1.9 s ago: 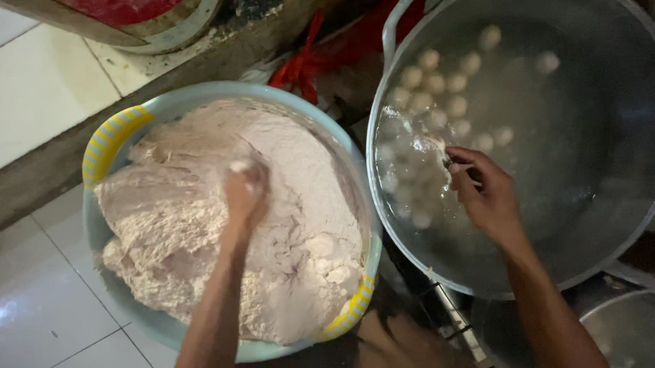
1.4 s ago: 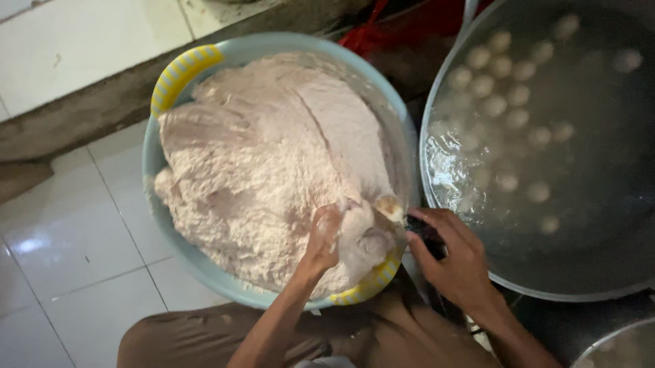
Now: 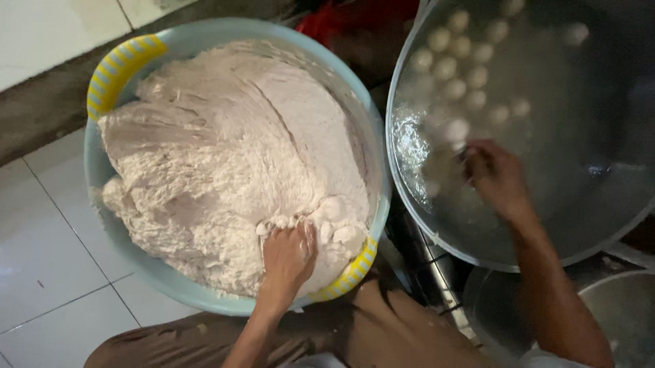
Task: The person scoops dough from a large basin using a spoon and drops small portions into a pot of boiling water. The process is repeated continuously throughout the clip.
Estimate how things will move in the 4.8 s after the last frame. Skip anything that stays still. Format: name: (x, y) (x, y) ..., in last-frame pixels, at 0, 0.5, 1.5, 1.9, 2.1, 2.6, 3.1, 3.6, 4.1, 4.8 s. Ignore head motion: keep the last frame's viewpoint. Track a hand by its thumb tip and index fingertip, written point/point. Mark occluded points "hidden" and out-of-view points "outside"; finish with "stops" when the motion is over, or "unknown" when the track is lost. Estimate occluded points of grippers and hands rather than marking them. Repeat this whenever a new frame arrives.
metal spoon with dark handle: (465, 152) (402, 198) (373, 263) (469, 153) (468, 139) (376, 222) (374, 257) (454, 179) (459, 167) (380, 255)
left hand: (312, 226)/(308, 224) (331, 211)/(332, 221) (337, 241)/(328, 222) (313, 229)/(307, 233) (321, 233)/(314, 226) (350, 221)/(348, 218) (348, 239)/(337, 223) (311, 229)/(306, 227) (317, 228)/(315, 227) (355, 237)/(350, 218)
right hand: (467, 155)/(460, 152) (405, 210)/(409, 187) (366, 253)/(358, 248) (468, 156)/(464, 145) (473, 147)/(475, 131) (376, 234)/(380, 213) (370, 248)/(363, 242) (455, 182)/(448, 175) (453, 182)/(455, 161) (374, 248)/(367, 240)

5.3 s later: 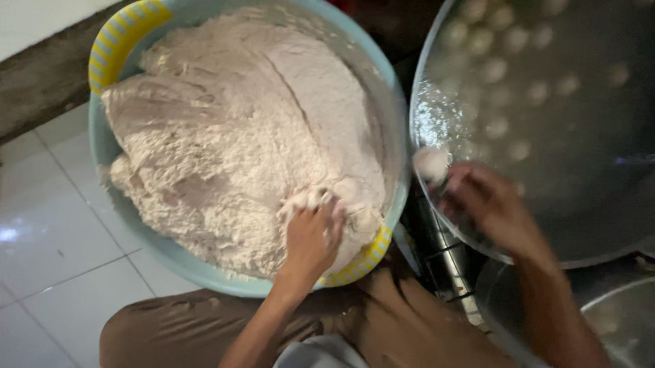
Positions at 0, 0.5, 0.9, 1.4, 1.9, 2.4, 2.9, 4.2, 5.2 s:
metal spoon with dark handle: (444, 187) (488, 131) (390, 219) (396, 244) (432, 214) (499, 141) (391, 227) (515, 150) (397, 250)
left hand: (342, 212)/(336, 196) (342, 220)/(333, 200) (370, 212)/(366, 202) (370, 228)/(362, 212) (340, 214)/(337, 199) (338, 227)/(332, 215) (378, 219)/(376, 203) (341, 211)/(330, 204) (371, 229)/(361, 208)
right hand: (451, 184)/(441, 181) (482, 143)/(484, 121) (388, 230)/(392, 208) (390, 234)/(383, 231) (439, 208)/(427, 202) (491, 152)/(497, 129) (391, 235)/(396, 214) (512, 161)/(518, 139) (391, 241)/(385, 237)

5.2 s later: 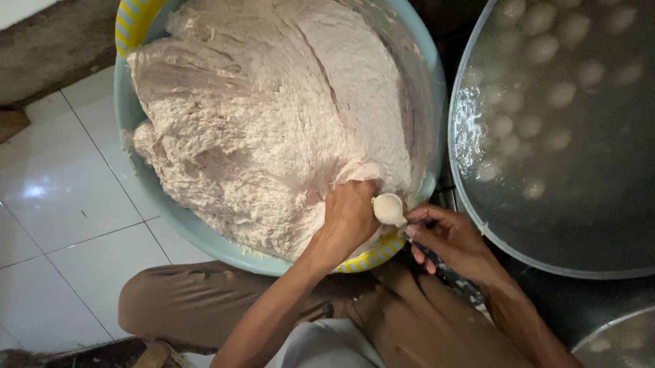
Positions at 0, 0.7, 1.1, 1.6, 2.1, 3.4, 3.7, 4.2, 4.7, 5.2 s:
metal spoon with dark handle: (416, 239) (555, 114) (440, 196) (413, 226) (470, 190) (410, 238) (437, 225) (551, 117) (406, 213) (413, 240)
left hand: (389, 216)/(380, 194) (352, 208)/(342, 206) (386, 199)/(385, 193) (390, 205)/(386, 185) (357, 201)/(355, 182) (378, 210)/(369, 198) (360, 208)/(357, 189) (348, 214)/(344, 200) (390, 203)/(394, 186) (378, 204)/(368, 195)
right hand: (410, 230)/(403, 225) (554, 125)/(566, 103) (438, 208)/(450, 186) (411, 219)/(404, 210) (481, 182)/(471, 176) (407, 226)/(398, 221) (449, 215)/(437, 209) (545, 127)/(555, 108) (407, 223)/(411, 205) (412, 224)/(401, 225)

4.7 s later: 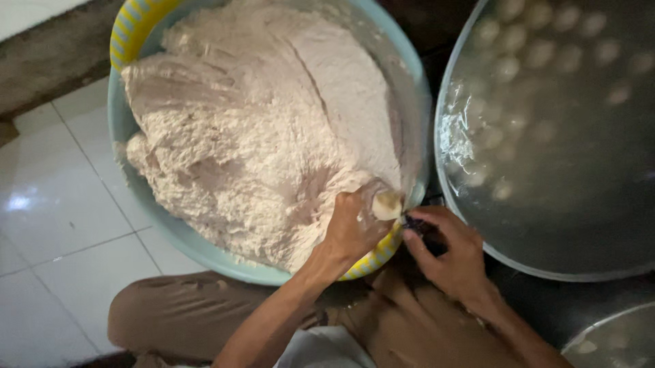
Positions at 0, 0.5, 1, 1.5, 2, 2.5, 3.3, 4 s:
metal spoon with dark handle: (408, 221) (415, 248) (566, 116) (430, 204) (419, 227) (446, 205) (603, 109) (445, 200)
left hand: (393, 211)/(397, 194) (380, 211)/(370, 201) (346, 216)/(338, 207) (382, 198)/(382, 198) (392, 210)/(388, 193) (369, 180)/(357, 174) (350, 46)/(350, 42) (364, 199)/(371, 186)
right hand: (409, 231)/(414, 213) (414, 232)/(403, 232) (566, 118)/(565, 105) (428, 214)/(441, 192) (414, 223)/(408, 217) (457, 198)/(444, 191) (597, 120)/(608, 102) (443, 212)/(453, 188)

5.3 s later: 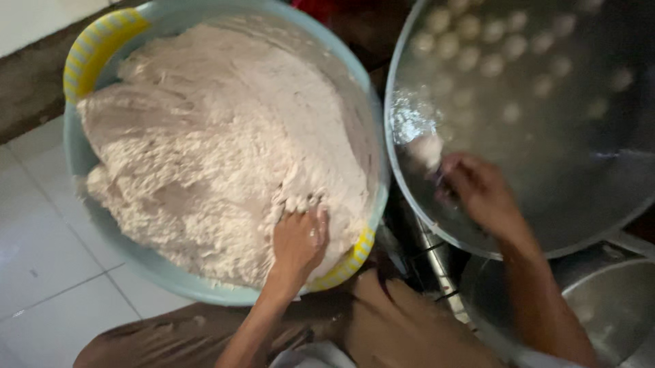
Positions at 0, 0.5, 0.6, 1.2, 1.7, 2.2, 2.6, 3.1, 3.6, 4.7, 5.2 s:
metal spoon with dark handle: (440, 176) (419, 181) (386, 214) (377, 251) (459, 158) (449, 163) (369, 230) (376, 263) (486, 165) (378, 261) (482, 165)
left hand: (325, 214)/(319, 209) (338, 216)/(337, 211) (349, 219)/(350, 208) (349, 234)/(339, 217) (312, 221)/(308, 219) (326, 225)/(328, 203) (356, 219)/(356, 206) (345, 229)/(334, 221) (321, 229)/(314, 217) (347, 235)/(335, 223) (309, 225)/(302, 216)
right hand: (444, 170)/(433, 171) (421, 191)/(423, 169) (385, 225)/(389, 202) (374, 243)/(366, 236) (458, 162)/(456, 152) (444, 178)/(449, 157) (369, 240)/(371, 221) (370, 253)/(364, 252) (486, 174)/(489, 157) (373, 251)/(366, 246) (478, 171)/(479, 160)

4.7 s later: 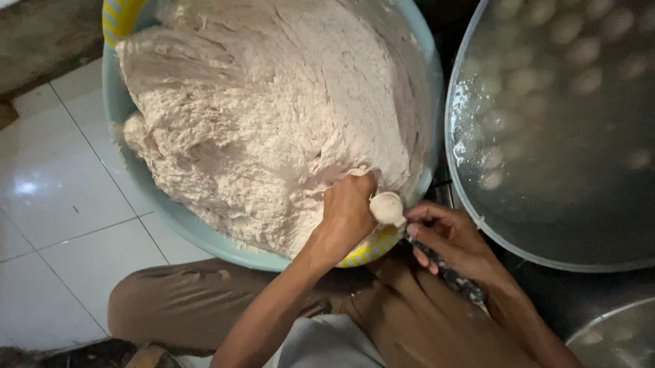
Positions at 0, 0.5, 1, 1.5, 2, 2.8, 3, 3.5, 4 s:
metal spoon with dark handle: (414, 240) (550, 147) (446, 196) (418, 220) (425, 232) (454, 185) (409, 207) (411, 227) (493, 180)
left hand: (382, 209)/(371, 194) (342, 194)/(335, 183) (378, 190)/(375, 190) (397, 202)/(397, 187) (363, 195)/(355, 184) (370, 188)/(368, 193) (390, 198)/(389, 182) (387, 212)/(379, 195) (345, 201)/(347, 188)
right hand: (410, 230)/(402, 223) (544, 154)/(547, 141) (444, 206)/(453, 182) (415, 219)/(410, 207) (430, 219)/(417, 210) (453, 198)/(462, 172) (408, 217)/(416, 195) (404, 223)/(397, 216) (496, 183)/(490, 170)

